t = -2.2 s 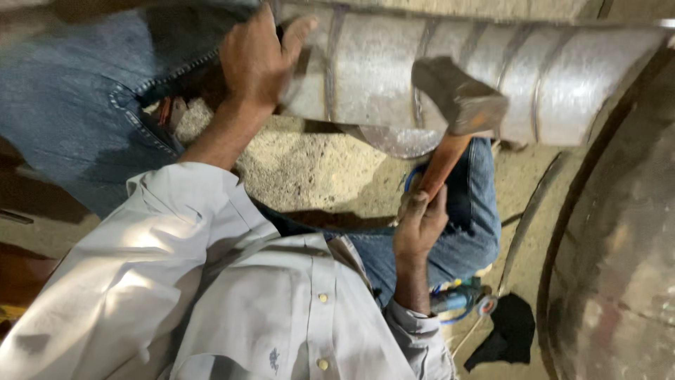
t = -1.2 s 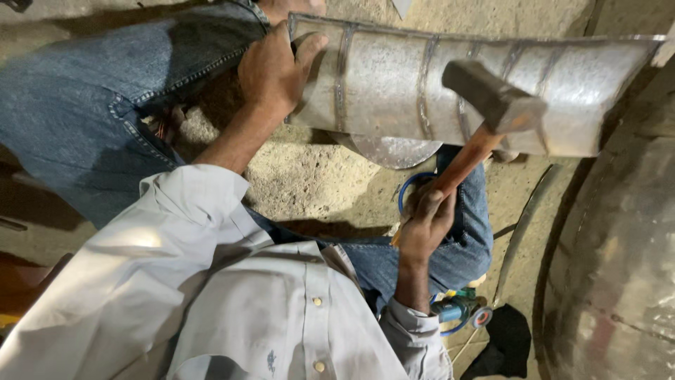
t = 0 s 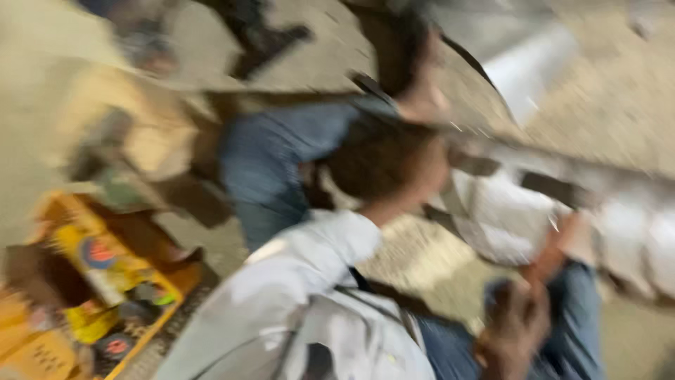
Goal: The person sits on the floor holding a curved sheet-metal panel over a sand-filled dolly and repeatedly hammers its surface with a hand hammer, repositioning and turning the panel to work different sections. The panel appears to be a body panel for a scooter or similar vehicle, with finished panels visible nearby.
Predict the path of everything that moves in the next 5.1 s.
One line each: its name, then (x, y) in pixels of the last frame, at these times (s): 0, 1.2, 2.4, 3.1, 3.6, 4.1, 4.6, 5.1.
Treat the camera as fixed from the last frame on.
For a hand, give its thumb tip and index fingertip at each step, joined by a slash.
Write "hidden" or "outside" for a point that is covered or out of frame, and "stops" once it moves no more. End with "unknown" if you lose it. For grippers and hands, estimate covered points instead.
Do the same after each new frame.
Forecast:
curved welded sheet-metal panel: (585, 216) (556, 203) (566, 201) stops
hammer with orange wooden handle: (555, 243) (511, 247) (515, 257) stops
left hand: (465, 144)/(462, 143) (484, 150)/(467, 135) (468, 146)/(442, 142) (470, 148)/(443, 144) (468, 147)/(447, 140) (467, 147)/(448, 146) (469, 152)/(446, 136) (466, 151)/(442, 148)
right hand: (531, 288)/(520, 285) (485, 263)/(477, 271) (412, 273)/(421, 278) stops

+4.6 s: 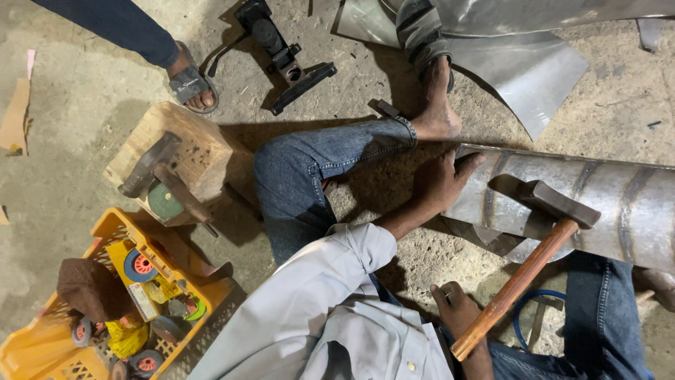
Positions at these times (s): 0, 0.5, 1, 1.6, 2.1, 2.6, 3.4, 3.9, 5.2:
curved welded sheet-metal panel: (585, 205) (584, 204) (586, 204) (587, 204) (584, 205) (584, 204) (585, 202) (583, 201) (640, 211)
hammer with orange wooden handle: (537, 261) (537, 261) (537, 261) (537, 261) (536, 261) (530, 254) (523, 258) (524, 259) (547, 260)
left hand: (481, 162)/(459, 152) (479, 162)/(456, 164) (481, 161)/(458, 158) (481, 160)/(464, 155) (472, 170)/(455, 169) (465, 173)/(454, 175) (461, 175)/(450, 175) (461, 177)/(451, 175) (508, 157)/(484, 150)
right hand: (433, 290)/(445, 294) (432, 289)/(444, 293) (434, 288)/(446, 292) (533, 315)/(503, 298) (489, 300)/(491, 292) (472, 289)/(477, 283) (466, 285)/(468, 278) (465, 286)/(467, 277) (521, 282)/(500, 280)

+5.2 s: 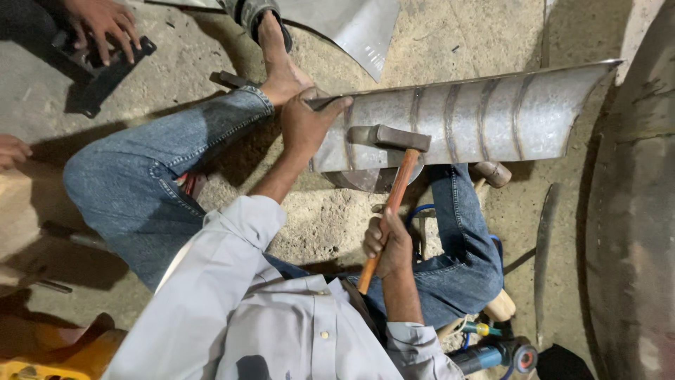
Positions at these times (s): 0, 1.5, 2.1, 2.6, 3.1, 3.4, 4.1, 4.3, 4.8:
curved welded sheet-metal panel: (451, 122) (462, 123) (464, 117) (463, 116) (464, 113) stops
hammer with orange wooden handle: (400, 185) (459, 182) (450, 204) (396, 186) (417, 162) (400, 169) (396, 196) (412, 209) (397, 218)
left hand: (348, 102)/(329, 101) (362, 107)/(347, 106) (357, 105)/(335, 96) (358, 107)/(336, 93) (355, 110)/(330, 91) (355, 109)/(334, 94) (351, 110)/(337, 102) stops
right hand: (390, 210)/(375, 215) (434, 225)/(415, 224) (414, 231)/(402, 225) (396, 214)/(390, 212) (402, 207)/(396, 212) (391, 208)/(390, 214) (390, 222)/(385, 225) (395, 234)/(387, 237) (390, 237)/(385, 242)

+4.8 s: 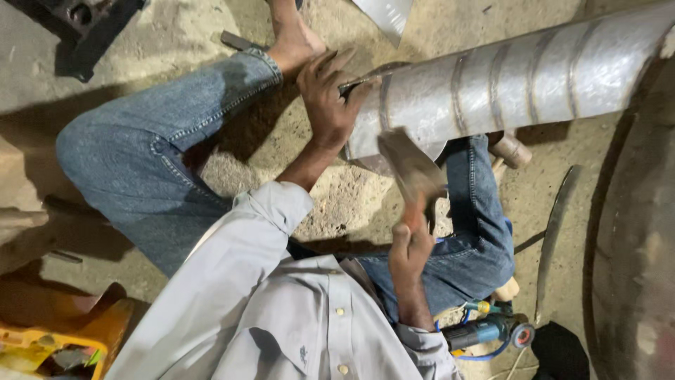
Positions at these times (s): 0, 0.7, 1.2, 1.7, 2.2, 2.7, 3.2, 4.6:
hammer with orange wooden handle: (416, 204) (452, 218) (460, 185) (466, 205) (476, 212) (410, 173) (455, 171) (434, 145)
left hand: (373, 83)/(356, 72) (379, 87)/(361, 79) (382, 88)/(366, 80) (391, 91)/(373, 82) (386, 87)/(368, 68) (376, 82)/(362, 64) (372, 74)/(358, 67) (375, 69)/(354, 64)
right hand: (407, 224)/(400, 227) (436, 240)/(422, 242) (447, 232)/(432, 238) (453, 252)/(438, 241) (458, 245)/(440, 236) (413, 220)/(413, 219) (437, 217)/(421, 208) (417, 189)/(414, 195)

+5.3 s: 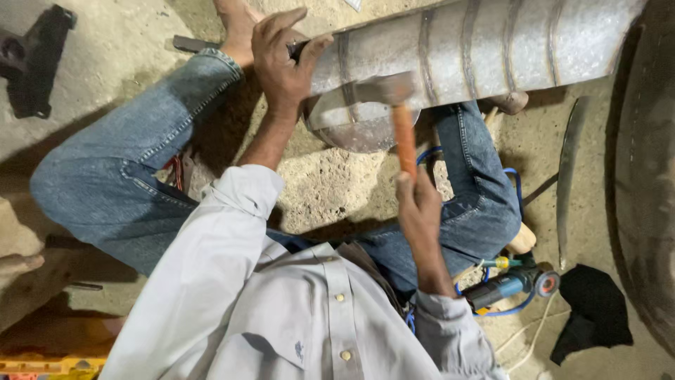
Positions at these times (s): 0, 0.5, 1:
curved welded sheet-metal panel: (466, 53) (441, 59) (432, 43)
hammer with orange wooden handle: (403, 129) (463, 152) (470, 173)
left hand: (331, 42)/(309, 33) (307, 39)/(281, 20) (311, 39)/(277, 17)
right hand: (409, 180)/(404, 184) (432, 197)/(415, 201) (434, 197)/(427, 192)

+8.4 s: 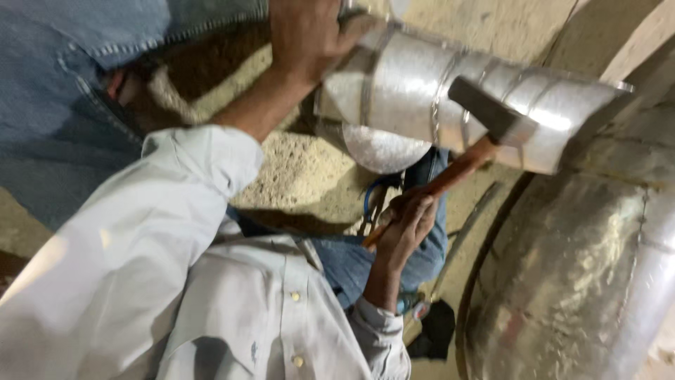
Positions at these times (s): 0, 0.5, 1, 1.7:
hammer with orange wooden handle: (471, 157) (440, 150) (424, 154) (380, 171)
right hand: (424, 199)/(405, 197) (416, 191)/(400, 188) (396, 196)/(389, 189) (370, 181)/(375, 175)

